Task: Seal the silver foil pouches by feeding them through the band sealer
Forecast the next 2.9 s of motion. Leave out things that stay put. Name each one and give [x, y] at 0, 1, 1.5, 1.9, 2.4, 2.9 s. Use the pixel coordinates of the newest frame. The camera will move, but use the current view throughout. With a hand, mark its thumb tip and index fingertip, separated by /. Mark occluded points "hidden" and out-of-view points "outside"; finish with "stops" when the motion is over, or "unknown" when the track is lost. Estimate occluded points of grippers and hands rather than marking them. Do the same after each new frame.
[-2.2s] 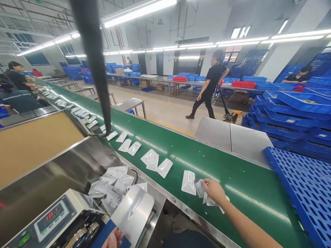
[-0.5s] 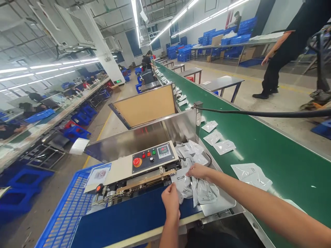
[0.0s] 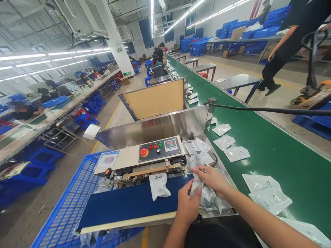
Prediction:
bunch of silver foil pouches: [212, 198] [207, 195] [222, 201] [219, 196] [208, 197] hidden
silver foil pouch: [197, 185] [173, 185] stops
silver foil pouch: hidden hidden [193, 185] [197, 183] [168, 184] [168, 184]
left hand: [194, 185]/[194, 179] [165, 181]/[164, 180] [192, 183]/[195, 182] [189, 172]/[192, 181] [183, 191]/[178, 186] [192, 180]/[196, 186]
right hand: [193, 166]/[194, 172] [192, 170]/[195, 173] [202, 174]/[202, 174] [200, 171]/[204, 174] [191, 169]/[193, 171] [200, 179]/[202, 180]

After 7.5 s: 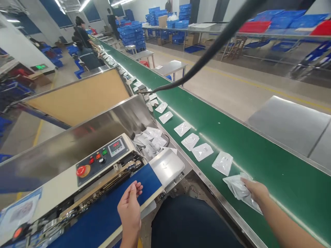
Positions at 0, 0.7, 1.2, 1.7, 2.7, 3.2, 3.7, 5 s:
bunch of silver foil pouches: hidden hidden hidden hidden hidden [221, 174] hidden [160, 180]
left hand: [134, 184]/[135, 184] [106, 205]/[114, 201] unknown

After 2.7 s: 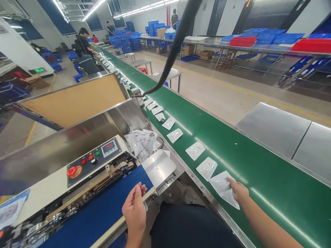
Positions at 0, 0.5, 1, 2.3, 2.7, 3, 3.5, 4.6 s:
bunch of silver foil pouches: hidden [214, 177] hidden [151, 182] [155, 186] [161, 184] [150, 182] [158, 177]
silver foil pouch: hidden hidden hidden [118, 194] [88, 219] [88, 219] [88, 219] hidden
silver foil pouch: hidden hidden hidden hidden [136, 185] [144, 180] [131, 185] outside
left hand: [138, 186]/[140, 185] [127, 202]/[129, 199] [121, 215]/[124, 212] [109, 196]/[115, 193] [127, 184]/[139, 185] [136, 175]/[142, 184] [117, 184]/[125, 186] [130, 174]/[137, 178]

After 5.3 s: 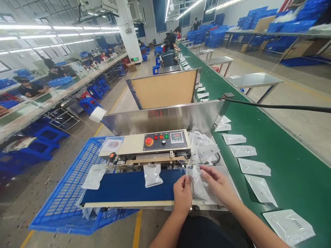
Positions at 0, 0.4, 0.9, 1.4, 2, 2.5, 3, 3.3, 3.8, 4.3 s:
silver foil pouch: [198, 183] [202, 175] [176, 173] [176, 173] hidden hidden hidden hidden hidden hidden
bunch of silver foil pouches: hidden hidden hidden outside outside outside [254, 225] [231, 208] [215, 187] [212, 181]
silver foil pouch: hidden hidden hidden hidden hidden hidden [226, 190] [210, 185] [195, 176] [172, 175]
left hand: [191, 175]/[197, 179] [192, 166]/[191, 177] [158, 171]/[157, 169] [185, 169]/[183, 166] [204, 177]/[201, 176] [190, 173]/[187, 172] [224, 187]/[222, 182] [204, 175]/[206, 181] [191, 166]/[191, 173] [167, 172]/[163, 168]
right hand: [202, 170]/[198, 166] [204, 168]/[208, 173] [209, 190]/[210, 197] outside outside unknown

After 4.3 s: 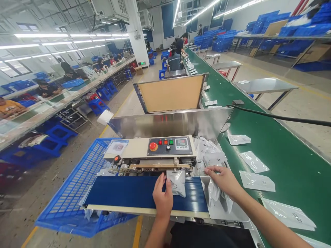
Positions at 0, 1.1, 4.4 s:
left hand: [171, 179]/[167, 174] [189, 173]/[189, 178] [220, 191]/[214, 189]
right hand: [204, 169]/[205, 172] [200, 172]/[204, 180] outside

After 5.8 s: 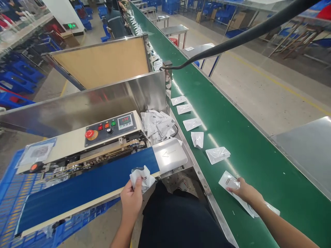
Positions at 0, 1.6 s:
bunch of silver foil pouches: [239, 193] [194, 168]
silver foil pouch: [142, 179] [135, 177]
left hand: [141, 178]/[141, 178] [133, 177]/[134, 177]
right hand: [227, 185]/[235, 183] [181, 156]/[186, 157]

